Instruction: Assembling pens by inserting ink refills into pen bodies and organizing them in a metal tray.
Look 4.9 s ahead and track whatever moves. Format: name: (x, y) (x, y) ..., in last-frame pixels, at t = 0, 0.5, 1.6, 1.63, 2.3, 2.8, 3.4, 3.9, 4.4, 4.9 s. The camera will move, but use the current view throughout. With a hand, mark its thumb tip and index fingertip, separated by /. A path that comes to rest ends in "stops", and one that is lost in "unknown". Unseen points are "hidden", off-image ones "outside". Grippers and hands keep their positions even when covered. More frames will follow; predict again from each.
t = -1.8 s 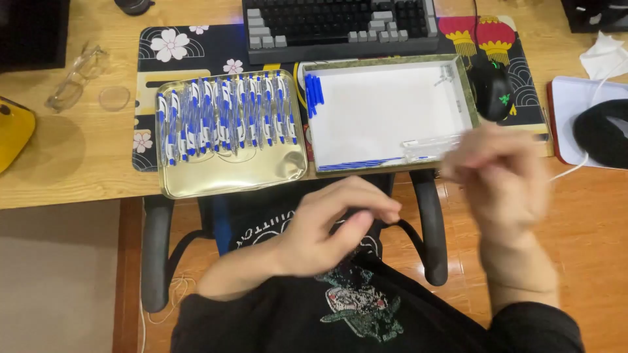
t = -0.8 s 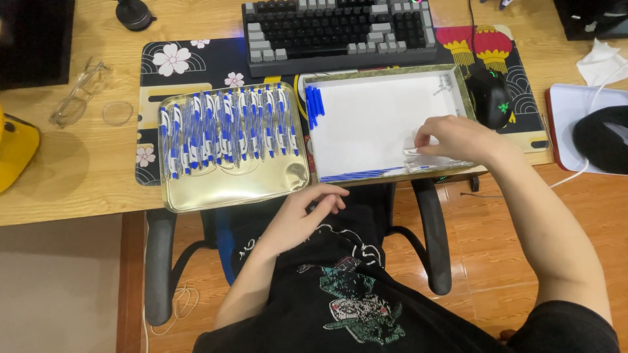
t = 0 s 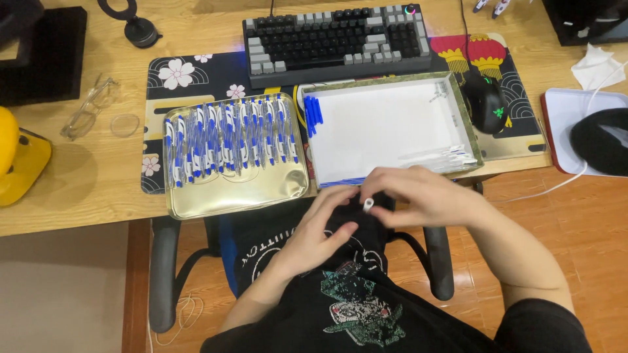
clear pen body with white grip: (368, 204) (345, 208) hidden hidden (330, 208) (318, 211) (316, 220) (318, 224) (310, 218) hidden
left hand: (355, 224)/(358, 190) (346, 210)/(357, 200) (350, 214)/(356, 213) (349, 213)/(355, 212) (346, 207)/(350, 197) (334, 204)/(344, 196) (341, 211)/(347, 203) (348, 218)/(345, 205) (343, 210)/(347, 204) (337, 205)/(346, 201)
right hand: (372, 211)/(359, 200) (383, 185)/(353, 162) (342, 208)/(346, 177) (343, 207)/(347, 176) (339, 208)/(327, 187) (341, 205)/(328, 197) (363, 174)/(351, 170) (368, 173)/(360, 161) (427, 158)/(427, 166) (362, 175)/(362, 167)

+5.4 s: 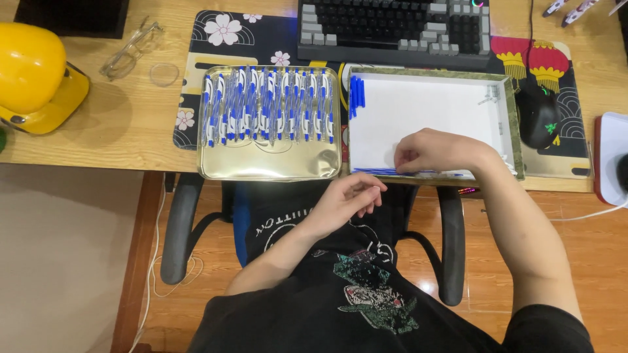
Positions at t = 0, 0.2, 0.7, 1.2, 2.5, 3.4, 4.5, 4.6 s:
clear pen body with white grip: hidden hidden (346, 179) (337, 176) (355, 184) (361, 186) (368, 189) (367, 190)
left hand: (375, 190)/(383, 185) (371, 185)/(382, 176) (362, 178)/(365, 169) (358, 173)/(357, 159) (372, 186)/(375, 174) (374, 189)/(379, 178) (377, 193)/(387, 181) (376, 193)/(386, 181)
right hand: (396, 172)/(400, 170) (402, 163)/(403, 163) (415, 174)/(411, 178) (405, 170)/(398, 164) (380, 185)/(371, 166) (523, 132)/(544, 109) (530, 127)/(556, 107) (534, 126)/(559, 105)

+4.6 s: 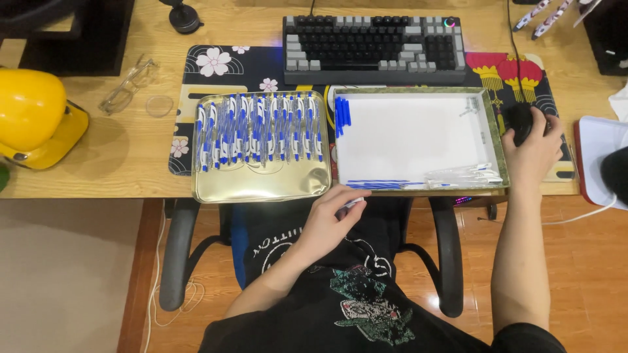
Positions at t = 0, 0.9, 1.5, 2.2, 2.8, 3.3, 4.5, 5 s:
clear pen body with white grip: (353, 203) (355, 204) (354, 204) (360, 208) (335, 203) (343, 205) stops
blue pen clicker piece: hidden hidden (344, 115) (379, 109) (379, 179) (377, 198) (359, 195) (358, 194)
black computer mouse: (518, 121) (509, 110) (513, 124) stops
left hand: (362, 205)/(371, 193) (366, 210)/(372, 191) (364, 207)/(371, 191) (368, 211)/(375, 196) (354, 197)/(357, 189) (361, 203)/(361, 196) (356, 203)/(355, 193) (355, 202)/(353, 190)
right hand: (512, 133)/(533, 111) (507, 117)/(518, 97) (358, 133)/(344, 118) (390, 122)/(387, 118) (382, 187)/(371, 179) (371, 204)/(366, 200) (366, 190)/(353, 185) (365, 196)/(366, 187)

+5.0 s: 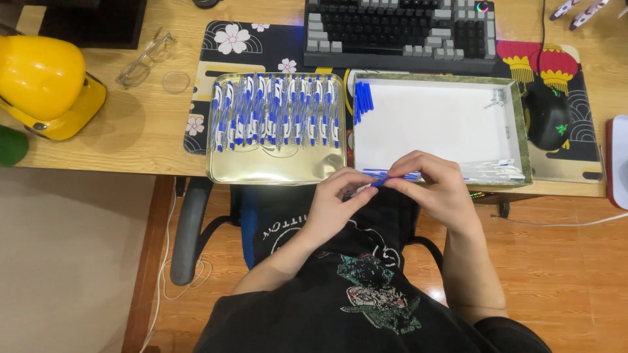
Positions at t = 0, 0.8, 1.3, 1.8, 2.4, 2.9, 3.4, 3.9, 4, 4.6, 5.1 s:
clear pen body with white grip: (359, 189) (361, 188) (363, 188) (378, 196) (273, 101) (262, 106) (285, 126) (290, 123) stops
clear pen body with white grip: hidden hidden hidden hidden hidden hidden hidden hidden hidden (450, 172) (431, 159)
left hand: (374, 190)/(373, 178) (374, 190)/(375, 178) (371, 189)/(374, 181) (373, 194)/(377, 188) (273, 120)/(266, 95) (271, 106)/(272, 97) (284, 123)/(284, 111) (299, 143)/(284, 113) (294, 147)/(281, 116) (306, 149)/(293, 119) (342, 170)/(340, 141)
right hand: (386, 184)/(388, 176) (380, 187)/(376, 182) (378, 189)/(369, 184) (397, 201)/(390, 196) (426, 172)/(415, 164) (421, 174)/(410, 164) (419, 175)/(409, 161) (434, 150)/(426, 137) (436, 155)/(440, 139) (445, 171)/(443, 169) (429, 176)/(437, 166)

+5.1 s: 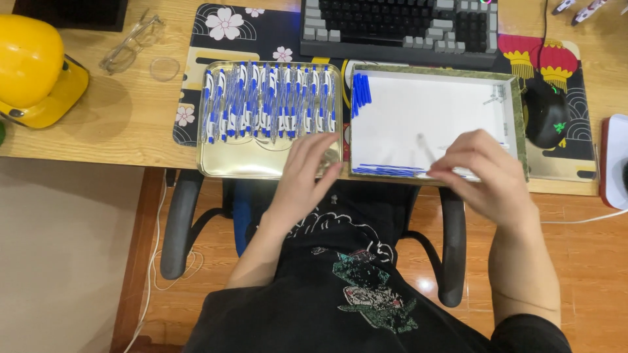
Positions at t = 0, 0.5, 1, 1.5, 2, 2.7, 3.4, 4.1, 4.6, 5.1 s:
clear pen body with white grip: (432, 157) (377, 173) (368, 158) (344, 189) (366, 190) (369, 183) (371, 187) (370, 183) stops
thin blue ink refill: hidden hidden hidden hidden hidden hidden hidden hidden (373, 171) (388, 170)
left hand: (340, 165)/(338, 136) (357, 187)/(365, 172) (349, 175)/(354, 161) (340, 182)/(343, 177) (373, 194)/(377, 181) (369, 190)/(376, 178) (369, 191)/(379, 180) (369, 190)/(376, 179) stops
right hand: (429, 174)/(438, 165) (493, 131)/(486, 119) (496, 107)/(492, 111) (483, 120)/(488, 123) (405, 174)/(396, 167) (398, 185)/(389, 177) (398, 190)/(390, 185) (389, 166)/(382, 153) (376, 172)/(379, 170) (379, 165)/(383, 165)

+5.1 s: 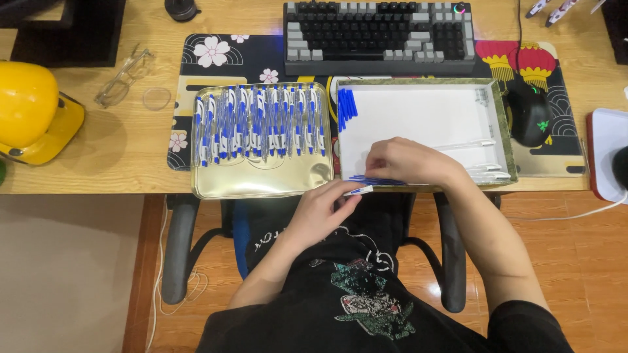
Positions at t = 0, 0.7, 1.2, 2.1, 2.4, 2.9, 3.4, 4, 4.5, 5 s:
clear pen body with white grip: (357, 191) (349, 194) (343, 200) (317, 186) (317, 185) (320, 189) (320, 187) (321, 188) (321, 187) (320, 183)
thin blue ink refill: (375, 178) (381, 194) (391, 179) (366, 169) (369, 167) (367, 172) (378, 167) (375, 170) (375, 168) (354, 168)
left hand: (358, 198)/(361, 188) (355, 197)/(367, 184) (358, 204)/(362, 195) (335, 181)/(336, 174) (333, 182)/(336, 173) (339, 185)/(341, 176) (338, 185)/(339, 175) (340, 185)/(342, 177) (338, 185)/(340, 177) (338, 181)/(337, 170)
right hand: (366, 174)/(370, 174) (390, 188)/(387, 185) (409, 167)/(406, 165) (401, 159)/(401, 158) (404, 151)/(404, 153) (403, 159)/(401, 161) (411, 151)/(412, 152) (407, 153)/(410, 153) (415, 151)/(414, 153) (375, 141)/(368, 141)

